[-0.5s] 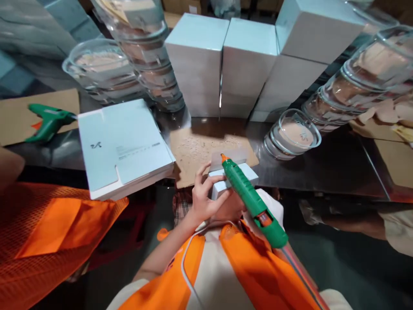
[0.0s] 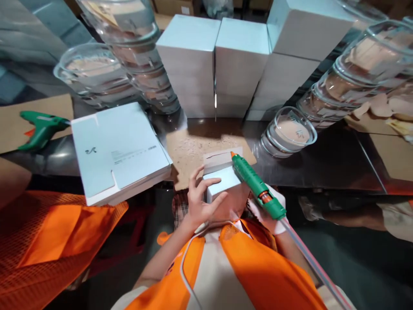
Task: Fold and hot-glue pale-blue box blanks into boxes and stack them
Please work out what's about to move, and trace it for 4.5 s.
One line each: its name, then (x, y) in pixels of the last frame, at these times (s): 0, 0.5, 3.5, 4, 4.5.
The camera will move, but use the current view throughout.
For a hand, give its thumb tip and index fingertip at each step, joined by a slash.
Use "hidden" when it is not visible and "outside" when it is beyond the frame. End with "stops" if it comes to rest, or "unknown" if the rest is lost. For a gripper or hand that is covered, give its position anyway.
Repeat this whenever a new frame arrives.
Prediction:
pale-blue cardboard box: (225, 185) (223, 188) (234, 139) (235, 184) (226, 175)
green hot glue gun: (258, 187) hidden (276, 165) stops
glass food container: (292, 129) (292, 129) hidden (272, 179) (227, 175)
left hand: (223, 190)/(217, 182) (215, 193)/(210, 183) (234, 172)/(208, 142) (219, 212)/(201, 166) (205, 204)/(206, 186)

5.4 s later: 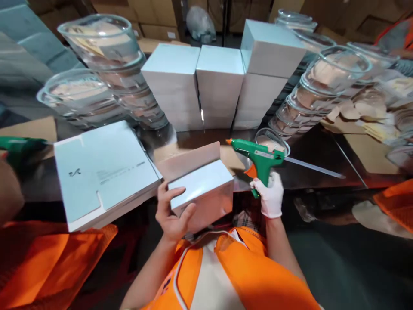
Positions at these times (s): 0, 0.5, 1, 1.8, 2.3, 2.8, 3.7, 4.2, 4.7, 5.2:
pale-blue cardboard box: (200, 189) (217, 195) (213, 194) (223, 200) (217, 204) (217, 175) (221, 41) stops
pale-blue cardboard box: (103, 171) (103, 171) (103, 171) (103, 171) (103, 171) (103, 171) (59, 133) (196, 216) (202, 193) (221, 199)
green hot glue gun: (259, 157) (240, 196) (252, 180) (244, 164) stops
left hand: (197, 200)/(186, 191) (215, 193)/(209, 184) (208, 194)/(203, 187) (209, 195)/(201, 184) (208, 194)/(204, 190) (164, 168)/(165, 151) (46, 199)/outside (176, 219)/(184, 203) (190, 221)/(184, 203) (205, 232)/(199, 204)
right hand: (254, 176)/(258, 174) (231, 205)/(236, 206) (242, 190)/(245, 194) (235, 170)/(231, 164) (228, 194)/(222, 186) (233, 200)/(226, 196) (227, 174)/(225, 156) (221, 219)/(223, 219) (241, 213)/(243, 180) (242, 197)/(237, 183)

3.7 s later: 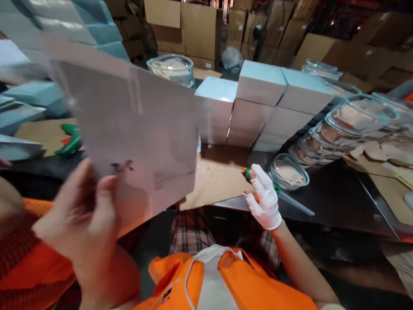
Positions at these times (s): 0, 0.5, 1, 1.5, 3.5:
pale-blue cardboard box: (132, 133) (209, 229) (218, 207) (238, 217) (227, 210)
green hot glue gun: (250, 176) (250, 176) (250, 176) (250, 176) (275, 201)
left hand: (113, 182)/(90, 156) (189, 227)/(199, 212) (203, 232)/(199, 212) (220, 246)/(216, 216) (221, 212)/(215, 201)
right hand: (247, 193)/(252, 175) (236, 236)/(235, 238) (256, 236)/(259, 202) (259, 219)/(254, 204) (261, 212)/(260, 214)

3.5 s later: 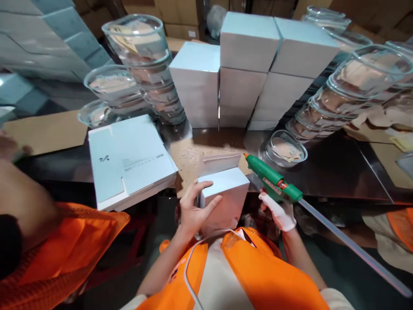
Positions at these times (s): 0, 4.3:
green hot glue gun: (272, 179) (240, 151)
right hand: (258, 191)/(258, 192) (291, 190)/(283, 153)

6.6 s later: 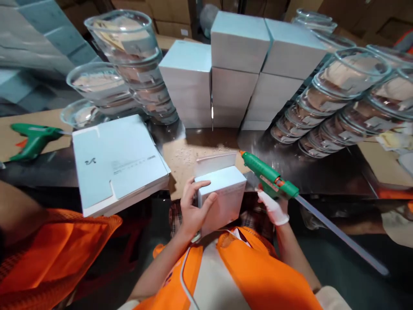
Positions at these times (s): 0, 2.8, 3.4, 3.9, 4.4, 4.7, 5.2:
pale-blue cardboard box: (219, 191) (181, 33) stops
pale-blue cardboard box: (118, 160) (216, 203) (198, 216) (220, 188) (231, 200) (218, 198) (219, 191)
green hot glue gun: (269, 176) (258, 163) (258, 163) (258, 163) (258, 163) (254, 164) (276, 158)
left hand: (214, 191)/(209, 185) (180, 206)/(192, 193) (195, 222)/(197, 191) (199, 211)/(190, 190) (224, 228)/(211, 202) (208, 208)/(203, 197) (213, 191)/(208, 183)
right hand: (254, 185)/(253, 186) (251, 181)/(249, 167) (232, 231)/(211, 223) (246, 209)/(250, 173) (248, 193)/(250, 182) (255, 176)/(262, 179) (261, 177)/(267, 173)

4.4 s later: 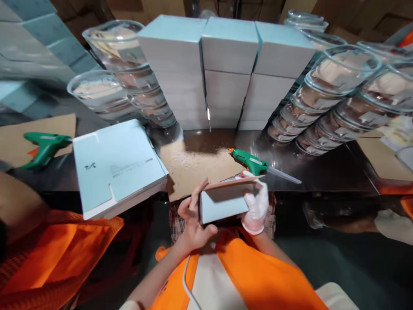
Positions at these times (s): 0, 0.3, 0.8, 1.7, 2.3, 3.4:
pale-blue cardboard box: (227, 200) (215, 198) (216, 192) (214, 189) (213, 193) (195, 179)
green hot glue gun: (250, 162) (250, 164) (269, 157) (257, 178) (246, 164) (253, 161)
left hand: (220, 228)/(207, 202) (206, 208)/(200, 198) (210, 192)/(205, 183) (207, 195)/(201, 186) (203, 196)/(197, 185) unknown
right hand: (244, 192)/(247, 181) (252, 176)/(259, 179) (257, 177)/(263, 173) (247, 192)/(250, 195) (249, 165)/(249, 169) (241, 206)/(239, 200)

